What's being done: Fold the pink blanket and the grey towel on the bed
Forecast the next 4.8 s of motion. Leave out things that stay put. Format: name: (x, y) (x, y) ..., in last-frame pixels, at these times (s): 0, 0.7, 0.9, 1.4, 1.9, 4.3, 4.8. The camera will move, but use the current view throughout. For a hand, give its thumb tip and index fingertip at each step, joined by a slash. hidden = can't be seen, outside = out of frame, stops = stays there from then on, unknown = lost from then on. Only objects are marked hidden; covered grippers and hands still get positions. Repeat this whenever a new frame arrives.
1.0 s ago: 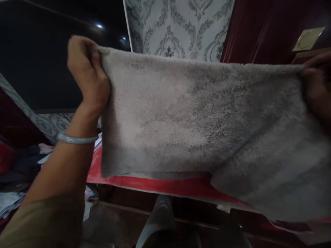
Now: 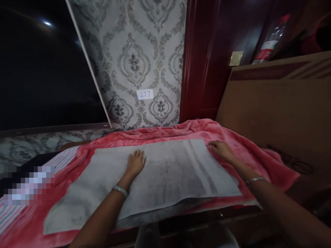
grey towel: (155, 178) (155, 174) (153, 174) (154, 165) (157, 171) (166, 160) (167, 161)
left hand: (144, 157)/(144, 152) (144, 155)/(144, 151) (143, 156)/(143, 150) (143, 149)/(142, 143) (145, 153)/(143, 148) unknown
right hand: (209, 146)/(206, 145) (212, 154)/(212, 157) (207, 151)/(207, 152) (211, 123)/(211, 121) (225, 155)/(223, 156) (227, 157)/(226, 158) unknown

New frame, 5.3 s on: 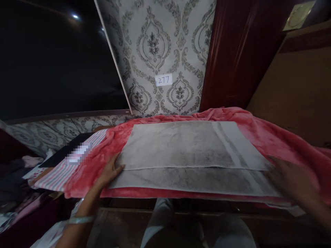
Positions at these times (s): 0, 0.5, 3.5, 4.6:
left hand: (123, 165)/(121, 154) (121, 165)/(130, 159) (116, 172)/(115, 170) (165, 162)/(167, 151)
right hand: (260, 168)/(257, 156) (249, 162)/(239, 158) (281, 205)/(266, 189) (208, 138)/(206, 134)

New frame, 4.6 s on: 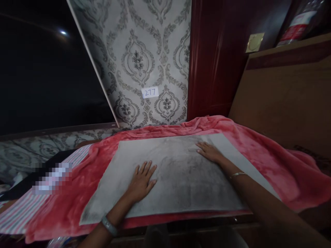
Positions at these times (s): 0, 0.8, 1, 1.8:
grey towel: (173, 174) (169, 166) (169, 163) (172, 163)
left hand: (155, 180)/(157, 167) (205, 167)/(206, 155) (210, 172)/(211, 158) (209, 168)/(211, 156)
right hand: (198, 149)/(195, 144) (221, 135)/(222, 135) (222, 132)/(221, 134) (240, 149)/(241, 152)

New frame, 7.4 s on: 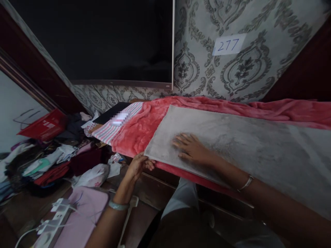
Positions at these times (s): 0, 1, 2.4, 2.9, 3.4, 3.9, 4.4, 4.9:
grey towel: (233, 148) (237, 147) (217, 129) (213, 134) (232, 151) (245, 151) (240, 148) (242, 149)
left hand: (151, 156)/(151, 158) (141, 149)/(142, 148) (163, 153)/(171, 142) (161, 155)/(170, 143) (167, 149)/(171, 140) (185, 148)/(184, 140) (204, 163)/(208, 147) (239, 157)/(241, 144)
right hand: (178, 156)/(172, 143) (162, 148)/(161, 136) (167, 131)/(161, 123) (171, 111)/(168, 106) (200, 135)/(196, 128) (243, 163)/(235, 149) (231, 165)/(226, 150) (255, 148)/(255, 138)

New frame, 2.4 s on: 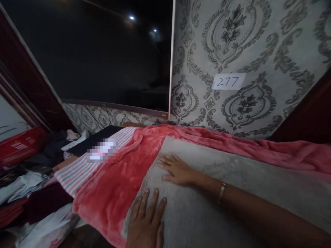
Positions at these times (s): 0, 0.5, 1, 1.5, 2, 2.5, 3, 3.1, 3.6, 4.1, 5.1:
grey towel: (233, 186) (226, 188) (267, 237) (293, 246) (279, 233) (278, 227) (251, 219) (251, 219) (235, 213) (230, 205) (238, 216)
left hand: (154, 219)/(166, 200) (151, 216)/(165, 199) (160, 214)/(166, 195) (188, 223)/(187, 200) outside/(223, 218) outside/(276, 219) (175, 153)/(169, 146) (186, 151)/(180, 143) (227, 164)/(219, 152) (226, 163)/(220, 152) (178, 140)/(176, 133)
right hand: (162, 177)/(156, 162) (168, 144)/(165, 137) (209, 193)/(201, 176) outside/(266, 227) outside/(252, 227) (298, 227)/(288, 202) (292, 225)/(284, 200) (292, 225)/(284, 200) (293, 222)/(284, 198) (275, 174)/(276, 165) (275, 174)/(272, 166)

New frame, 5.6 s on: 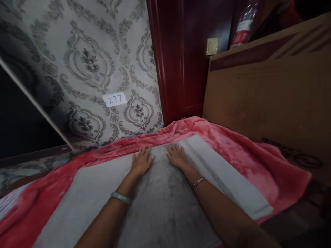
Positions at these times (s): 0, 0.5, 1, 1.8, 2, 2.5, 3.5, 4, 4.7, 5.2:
grey towel: (153, 193) (149, 190) (147, 185) (139, 200) (140, 199) (141, 199) (159, 198) (165, 196) (165, 201) (165, 197)
left hand: (151, 157)/(149, 149) (155, 160)/(153, 152) (157, 158)/(154, 151) outside/(188, 219) (183, 247)/(185, 219) (195, 239)/(201, 239) outside outside (137, 206)/(136, 184) (119, 205)/(113, 192)
right hand: (167, 152)/(166, 146) (187, 143)/(188, 138) (205, 156)/(202, 149) (235, 185)/(232, 171) (247, 183)/(245, 174) (249, 184)/(250, 187) unknown

